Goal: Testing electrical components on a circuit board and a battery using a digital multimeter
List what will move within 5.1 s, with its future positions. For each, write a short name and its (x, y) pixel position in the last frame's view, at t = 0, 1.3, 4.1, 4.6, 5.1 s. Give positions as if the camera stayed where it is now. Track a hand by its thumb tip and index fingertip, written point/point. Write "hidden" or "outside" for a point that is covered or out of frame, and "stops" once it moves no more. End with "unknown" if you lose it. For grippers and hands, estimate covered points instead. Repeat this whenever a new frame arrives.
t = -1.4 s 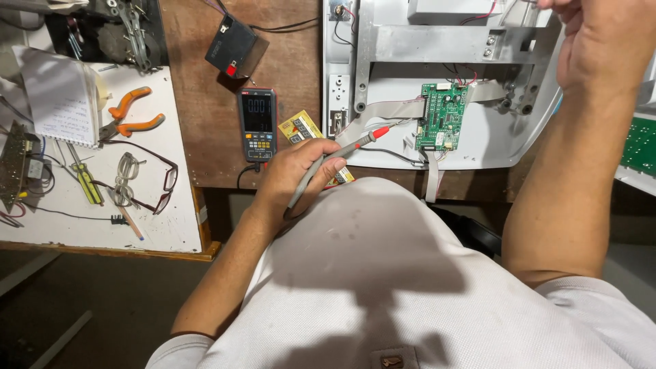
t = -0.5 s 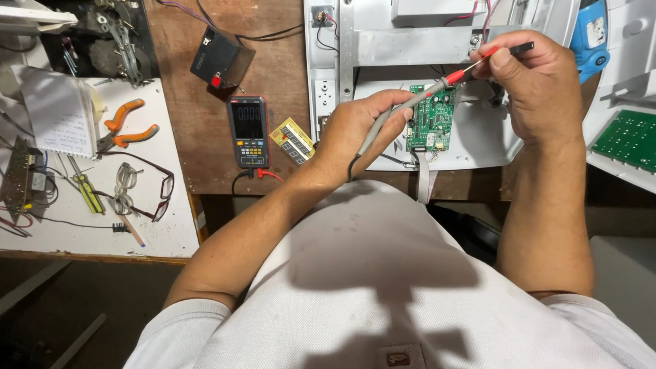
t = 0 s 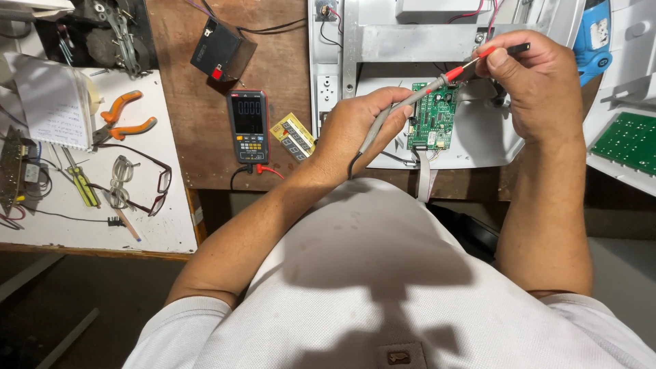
gray multimeter probe with red tip: (420, 93) (411, 78) (382, 76) (373, 72) (368, 69)
gray multimeter probe with black tip: (381, 120) (411, 92) (401, 85) (373, 78) (372, 77)
red and black battery wires with connectors: (499, 50) (451, 49) hidden (457, 28) (437, 34)
left hand: (407, 110)/(417, 109) (440, 90)/(454, 57) (375, 88)/(394, 61) (347, 96)/(343, 69) (326, 119)/(308, 93)
right hand: (487, 52)/(484, 52) (452, 49)/(447, 49) unknown

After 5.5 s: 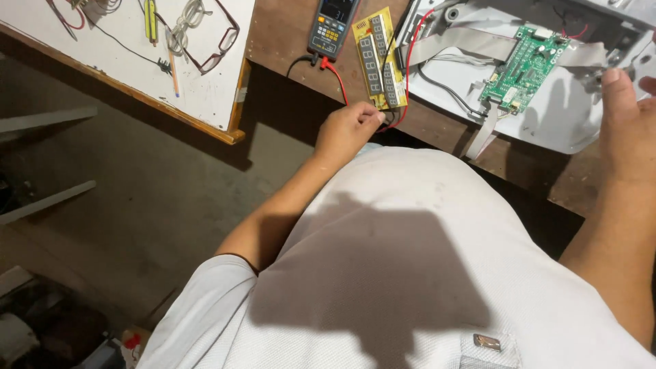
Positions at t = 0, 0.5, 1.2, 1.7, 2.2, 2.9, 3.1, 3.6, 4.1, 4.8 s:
left hand: (380, 116)/(377, 120) (391, 120)/(383, 120) (383, 128)/(379, 127) (341, 92)/(325, 81) (293, 13)/(305, 37) outside/(295, 30) outside/(297, 28) stops
right hand: (616, 73)/(642, 82) (624, 154)/outside (529, 175)/(539, 149) (498, 162)/(498, 156) (505, 147)/(501, 155) (504, 149)/(495, 156) stops

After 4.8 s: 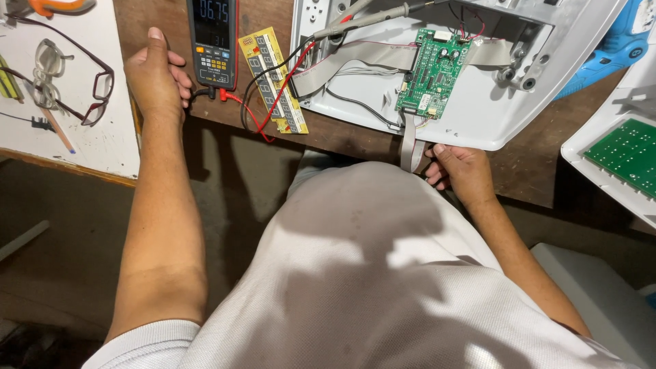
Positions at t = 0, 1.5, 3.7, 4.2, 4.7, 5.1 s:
gray multimeter probe with red tip: (354, 10) (354, 10) (383, 4) (317, 39) (356, 64) (410, 111)
gray multimeter probe with black tip: (367, 21) (367, 21) (355, 16) (267, 49) (304, 76) (392, 97)
left hand: (152, 28)/(180, 62) (153, 29)/(181, 63) (311, 32)/(323, 2) (246, 66)/(257, 38) (297, 86)/(313, 85) (394, 107)/(404, 108)

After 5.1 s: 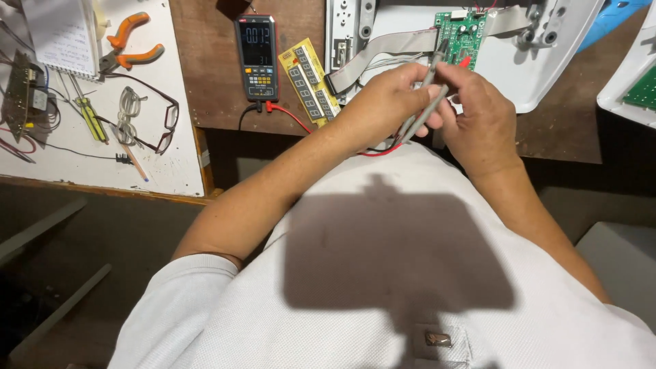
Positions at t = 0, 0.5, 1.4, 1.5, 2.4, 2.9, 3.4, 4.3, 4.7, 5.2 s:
gray multimeter probe with red tip: (436, 103) (498, 113) (482, 114) (487, 113) (499, 95) (498, 94) (496, 94) (498, 91) (507, 90) (516, 81)
gray multimeter probe with black tip: (425, 84) (411, 84) (415, 84) (411, 82) (425, 119) (423, 122) (425, 120) (425, 118) (438, 115) (445, 106)
left hand: (431, 88)/(439, 90) (429, 91)/(425, 96) (440, 89)/(435, 84) (432, 92)/(430, 75) (458, 115)/(467, 94) (458, 112)/(465, 95) (457, 111)/(466, 93) (459, 110)/(468, 92) stops
right hand: (441, 96)/(446, 69) (499, 94)/(496, 91) (481, 97)/(487, 88) (489, 98)/(490, 83) (490, 79)/(496, 75) (489, 78)/(494, 77) (487, 78)/(493, 77) (488, 78)/(494, 77) (490, 78)/(492, 78) (489, 77)/(481, 78)

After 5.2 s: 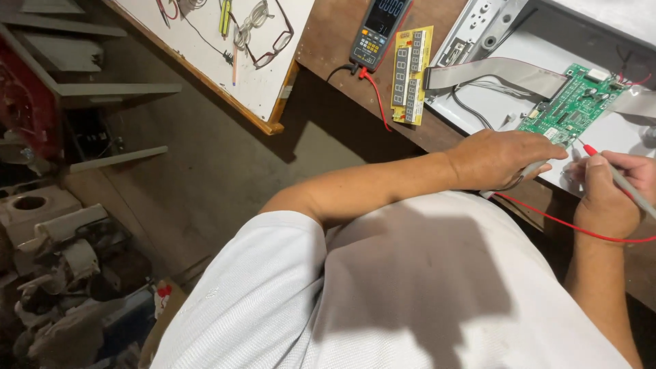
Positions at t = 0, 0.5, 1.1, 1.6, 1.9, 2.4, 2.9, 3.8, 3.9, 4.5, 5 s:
left hand: (547, 166)/(563, 156) (548, 168)/(566, 156) (536, 167)/(561, 156) (537, 166)/(562, 154) (536, 166)/(560, 154) (541, 169)/(562, 155) (540, 170)/(563, 155) (533, 163)/(561, 153) stops
right hand: (597, 157)/(588, 154) (600, 157)/(607, 157) stops

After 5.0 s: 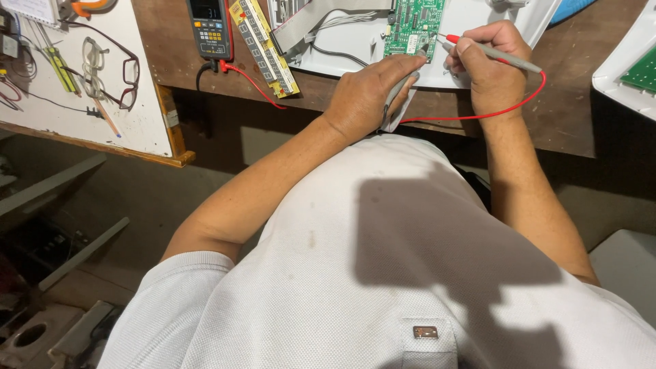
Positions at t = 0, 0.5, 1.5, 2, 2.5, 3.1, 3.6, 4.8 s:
gray multimeter probe with red tip: (495, 54) (496, 53) (500, 51) (500, 50) (514, 53) (479, 68) (455, 74) (447, 87)
gray multimeter probe with black tip: (398, 87) (398, 87) (410, 84) (401, 79) (395, 79) (361, 48) (357, 55) (344, 58)
left hand: (408, 81)/(423, 60) (408, 82)/(423, 59) (420, 79)/(431, 55) (412, 74)/(427, 51) (409, 72)/(425, 47) (377, 42)/(389, 16) (376, 53)/(385, 27) (345, 63)/(369, 45)
right hand: (462, 40)/(465, 43) (463, 39)/(466, 42) (470, 38)/(469, 42) (467, 35)/(469, 37) (484, 36)/(484, 34) (461, 42)/(463, 30) (423, 49)/(447, 25) (439, 55)/(445, 36)

